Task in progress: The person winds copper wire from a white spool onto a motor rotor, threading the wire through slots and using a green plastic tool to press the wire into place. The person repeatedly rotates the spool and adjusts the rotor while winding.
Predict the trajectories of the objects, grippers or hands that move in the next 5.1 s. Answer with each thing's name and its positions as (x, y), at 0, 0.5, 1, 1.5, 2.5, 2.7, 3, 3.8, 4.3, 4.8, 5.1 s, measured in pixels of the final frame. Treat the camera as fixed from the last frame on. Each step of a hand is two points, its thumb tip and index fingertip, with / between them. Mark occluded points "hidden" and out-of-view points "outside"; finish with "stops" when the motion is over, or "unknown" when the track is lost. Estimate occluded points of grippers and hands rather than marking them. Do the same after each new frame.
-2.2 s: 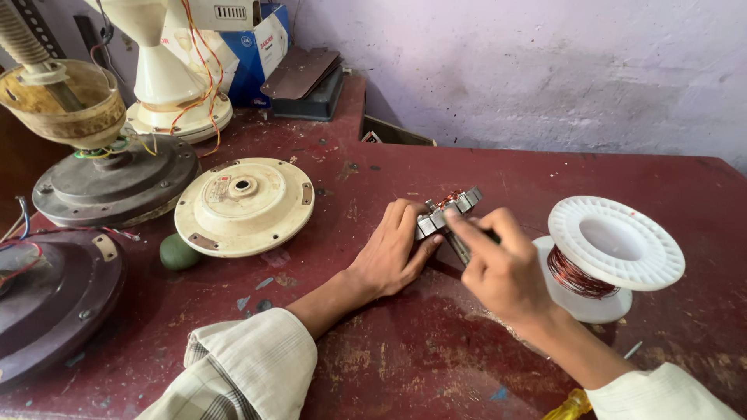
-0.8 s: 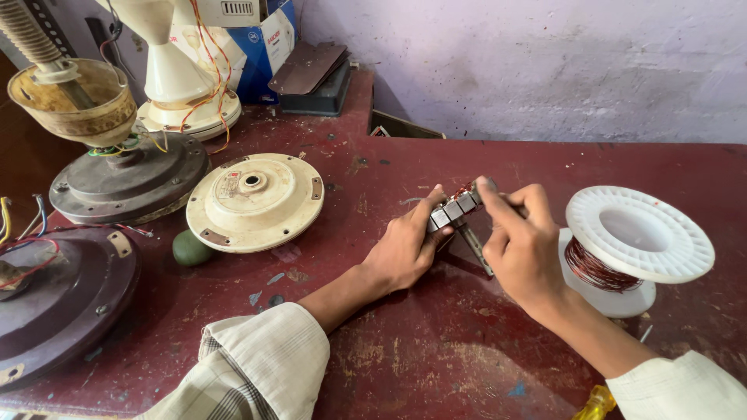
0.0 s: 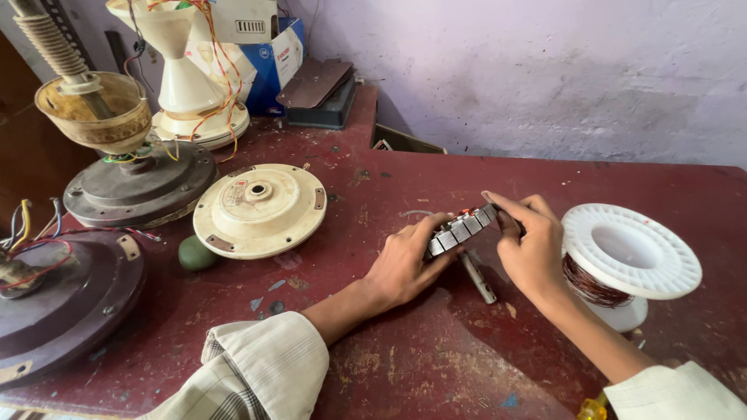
dark green plastic tool: (517, 225) (520, 235) (515, 231) (517, 242) (532, 243) (523, 240) (510, 236) (495, 253) (508, 255) (500, 248) (508, 254)
right hand: (508, 222)/(489, 193) (503, 247)/(479, 215) (510, 246)/(479, 214) (509, 253)/(478, 220) (514, 252)/(484, 217) (512, 248)/(484, 215) (507, 254)/(476, 220) (494, 265)/(465, 226) (500, 269)/(472, 229) stops

